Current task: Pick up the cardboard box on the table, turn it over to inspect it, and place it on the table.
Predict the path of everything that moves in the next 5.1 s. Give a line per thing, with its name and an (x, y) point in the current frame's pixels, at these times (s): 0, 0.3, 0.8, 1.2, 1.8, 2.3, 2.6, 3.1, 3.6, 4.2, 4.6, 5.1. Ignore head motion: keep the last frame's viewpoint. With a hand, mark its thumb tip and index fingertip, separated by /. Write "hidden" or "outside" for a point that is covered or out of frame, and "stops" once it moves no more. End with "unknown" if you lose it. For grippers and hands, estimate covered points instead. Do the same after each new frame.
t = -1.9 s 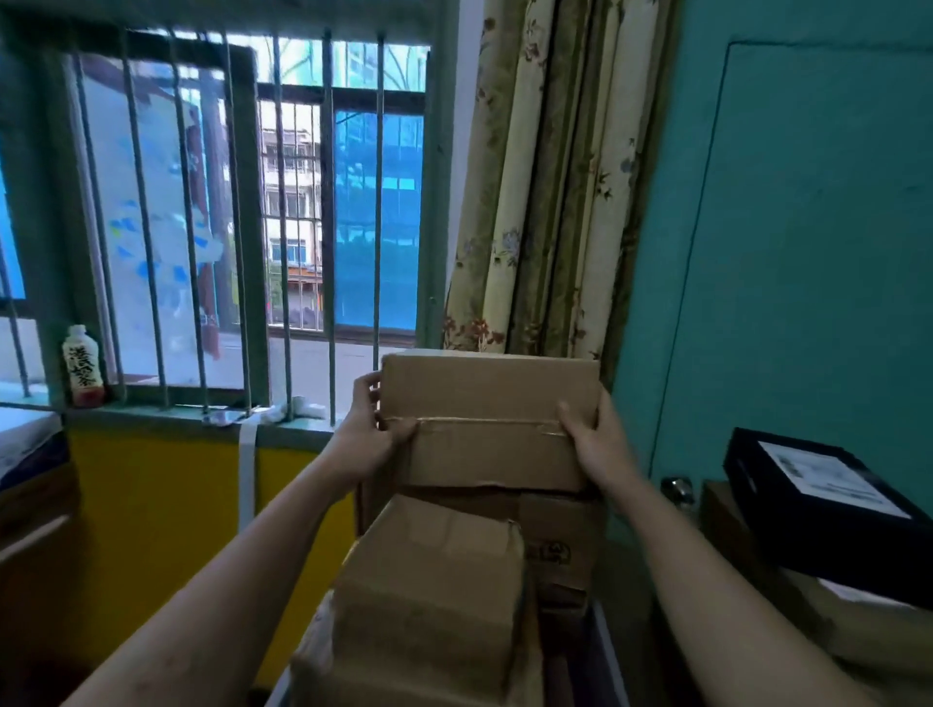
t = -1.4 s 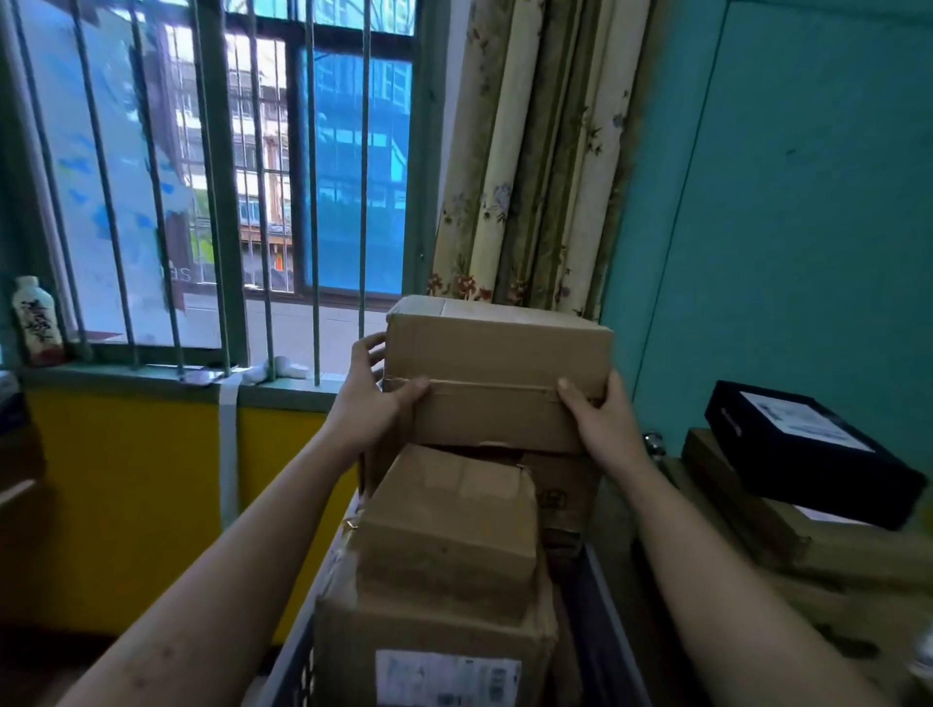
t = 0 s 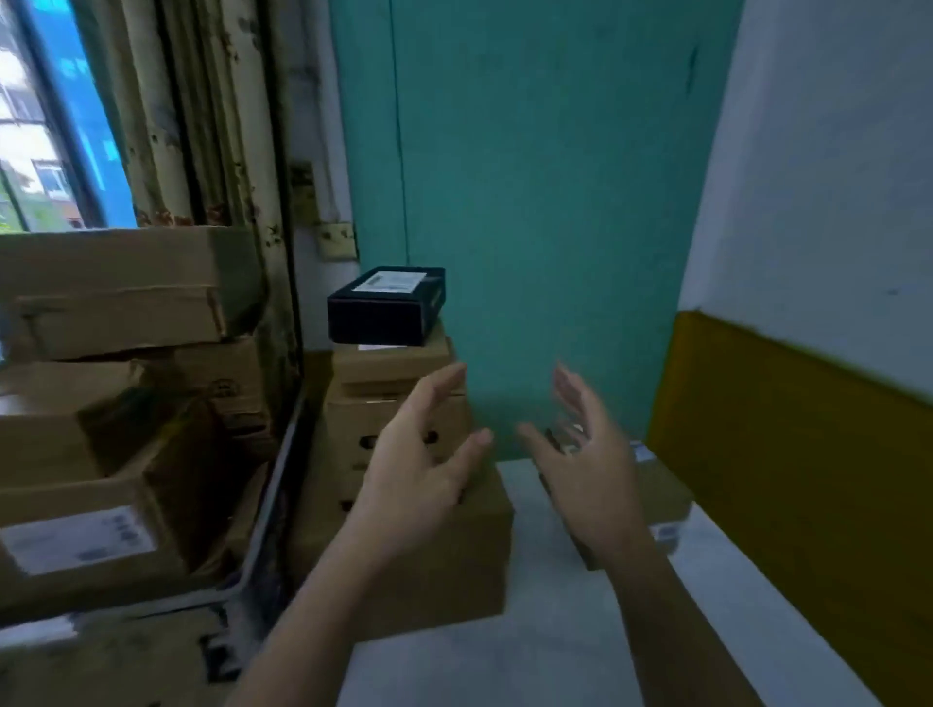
cardboard box with blue-and-white tape and shipping label: (649, 493) (649, 493) (649, 493) (613, 466) (620, 473) (631, 527) (625, 564) (626, 561) (633, 584) (654, 622) (634, 575) (627, 568)
left hand: (486, 436)/(467, 363) (595, 481)/(590, 429) (610, 475)/(599, 442) (621, 485)/(592, 457) (627, 500)/(574, 474) (625, 563)/(582, 538) (622, 620)/(574, 597) (625, 612)/(581, 587) (650, 632)/(576, 585) (622, 628)/(568, 589) (635, 639)/(564, 568) (624, 636)/(548, 567)
right hand: (516, 424)/(556, 355) (618, 478)/(648, 437) (643, 483)/(659, 453) (631, 483)/(659, 454) (636, 493)/(670, 465) (660, 566)/(685, 519) (670, 611)/(686, 550) (665, 612)/(677, 550) (684, 665)/(696, 567) (702, 633)/(712, 574) (682, 644)/(681, 559) (664, 632)/(698, 552)

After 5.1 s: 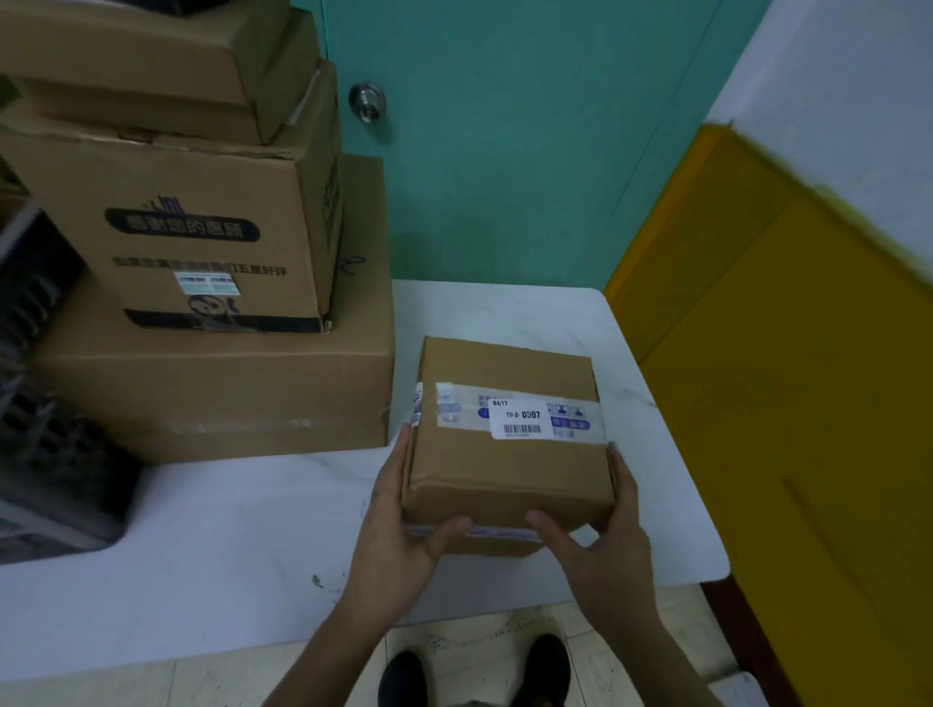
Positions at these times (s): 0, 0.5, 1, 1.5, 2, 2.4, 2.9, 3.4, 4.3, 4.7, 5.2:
cardboard box with blue-and-white tape and shipping label: (509, 443) (510, 440) (513, 493) (519, 494) (515, 485) (517, 484) (538, 475) (535, 447) (565, 443) stops
left hand: (478, 521)/(412, 425) (483, 511)/(419, 447) (470, 498)/(426, 439) (503, 598)/(446, 477) (502, 598)/(439, 465) (507, 601)/(435, 468) (513, 554)/(442, 450) (494, 518)/(434, 413) (480, 475)/(420, 403) (493, 464)/(482, 430) (523, 415)/(477, 392)
right hand: (526, 526)/(604, 440) (527, 522)/(572, 471) (566, 495)/(605, 465) (558, 535)/(570, 483) (533, 615)/(560, 485) (533, 600)/(564, 487) (592, 523)/(642, 483) (565, 524)/(613, 432) (644, 468)/(656, 428) (624, 484)/(639, 427) (631, 454)/(610, 436)

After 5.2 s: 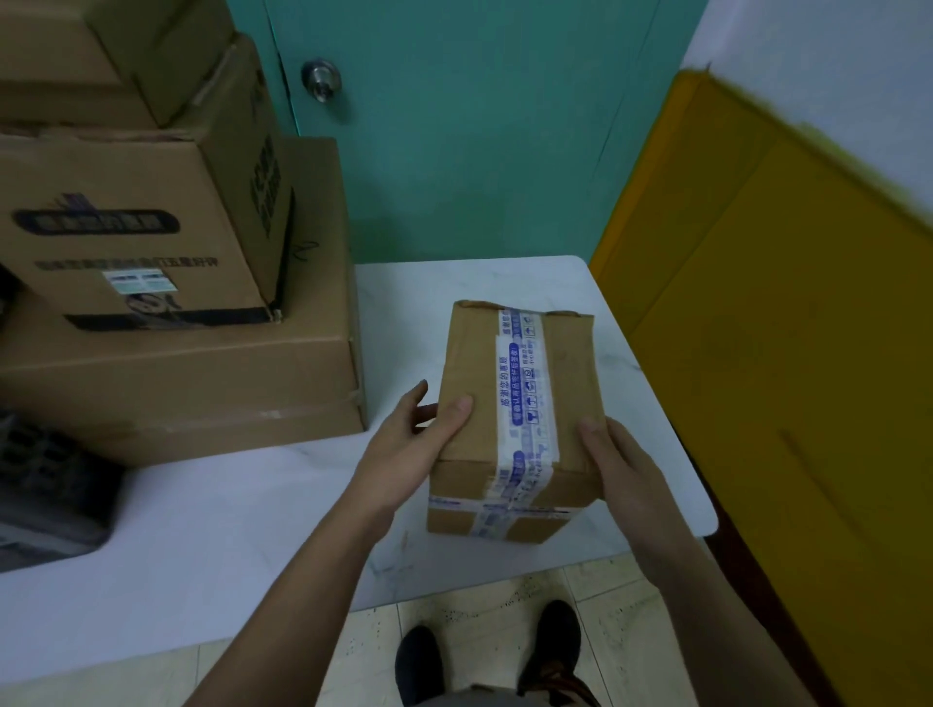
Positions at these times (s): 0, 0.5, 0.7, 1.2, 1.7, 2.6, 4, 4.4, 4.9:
cardboard box with blue-and-white tape and shipping label: (518, 417) (502, 420) (505, 433) (513, 433) (505, 448) (506, 471) (509, 391) (503, 397) (514, 393)
left hand: (472, 388)/(437, 369) (472, 448)/(445, 388) (450, 404)/(440, 422) (445, 407)/(444, 421) (476, 443)/(442, 408) (477, 440)/(449, 424) (433, 408)/(431, 357) (461, 411)/(424, 378) (469, 434)/(437, 357)
right hand: (585, 418)/(572, 402) (551, 483)/(565, 442) (571, 442)/(561, 448) (584, 437)/(568, 439) (555, 463)/(554, 448) (542, 455)/(554, 446) (598, 416)/(573, 398) (578, 426)/(560, 421) (567, 458)/(572, 376)

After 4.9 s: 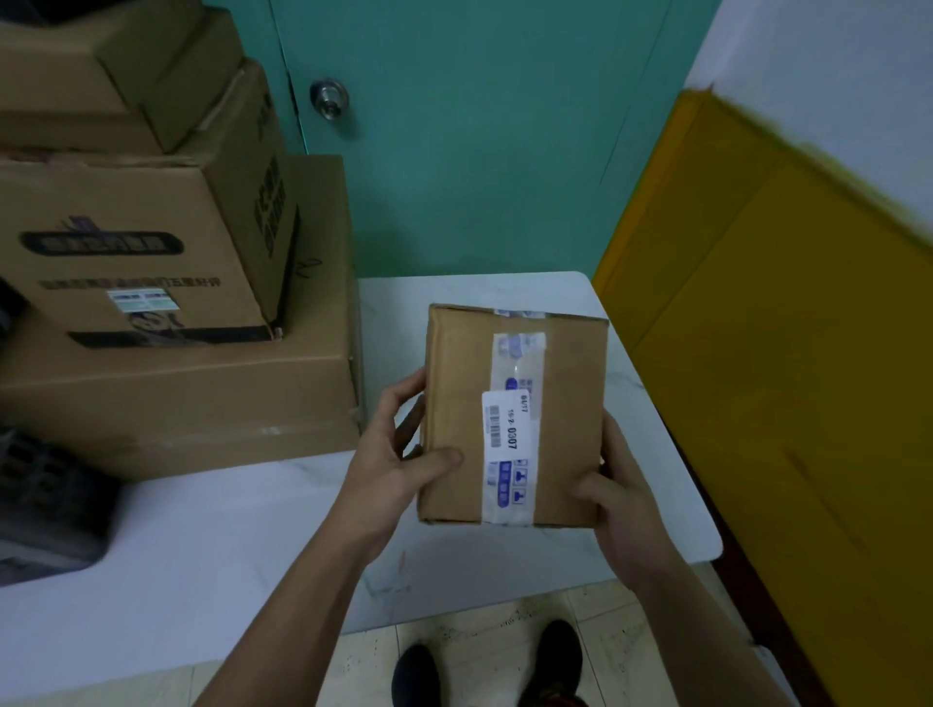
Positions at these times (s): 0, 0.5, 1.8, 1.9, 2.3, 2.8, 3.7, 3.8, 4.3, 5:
cardboard box with blue-and-white tape and shipping label: (513, 415) (497, 429) (501, 455) (499, 463) (501, 475) (508, 431) (540, 412) (536, 411) (537, 421) (553, 415)
left hand: (467, 459)/(437, 378) (424, 392)/(428, 404) (454, 420)/(445, 417) (449, 428)/(442, 435) (466, 439)/(442, 421) (407, 392)/(433, 408) (484, 447)/(461, 439) (480, 465)/(457, 436) (479, 534)/(464, 412) (530, 472)/(521, 411)
right hand: (567, 483)/(573, 398) (556, 459)/(561, 438) (542, 466)/(550, 434) (547, 476)/(549, 448) (527, 464)/(552, 435) (572, 432)/(570, 435) (610, 450)/(587, 424) (595, 451)/(586, 412) (586, 522)/(593, 440) (643, 472)/(628, 435)

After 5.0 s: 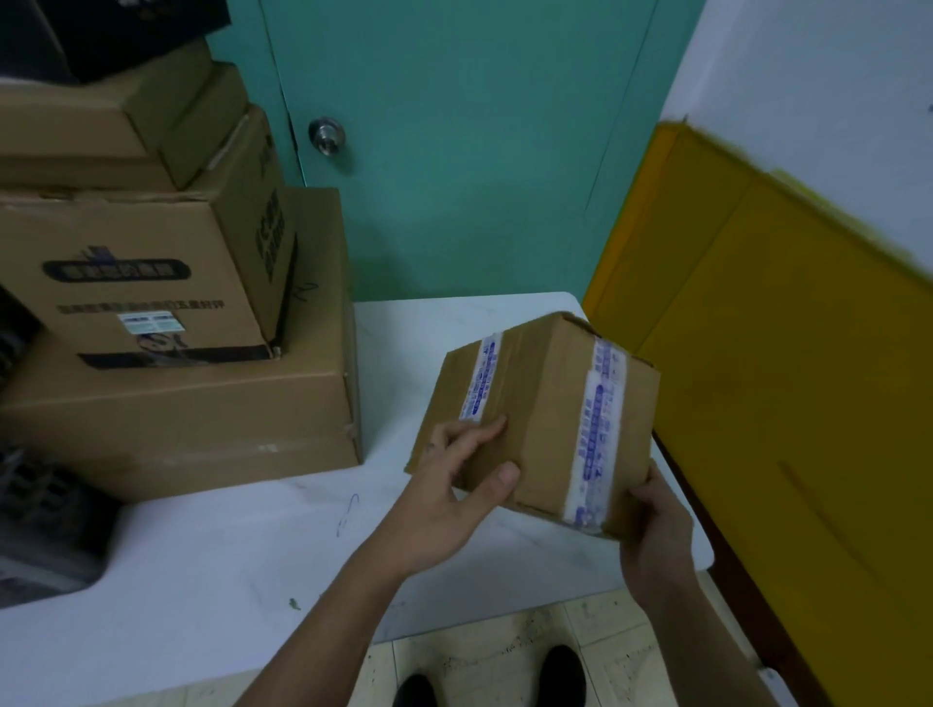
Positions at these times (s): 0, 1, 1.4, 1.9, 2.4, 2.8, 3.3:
cardboard box with blue-and-white tape and shipping label: (536, 423) (508, 447) (506, 453) (497, 427) (481, 363) (467, 350) (468, 353)
left hand: (512, 474)/(506, 419) (430, 443)/(409, 437) (424, 444)/(415, 451) (431, 432)/(402, 443) (412, 384)/(396, 399) (403, 380)/(391, 388) (426, 374)/(387, 365)
right hand: (624, 477)/(609, 442) (548, 462)/(618, 430) (549, 468)/(616, 442) (563, 463)/(596, 441) (529, 390)/(556, 370) (514, 377)/(541, 357) (513, 373)/(540, 356)

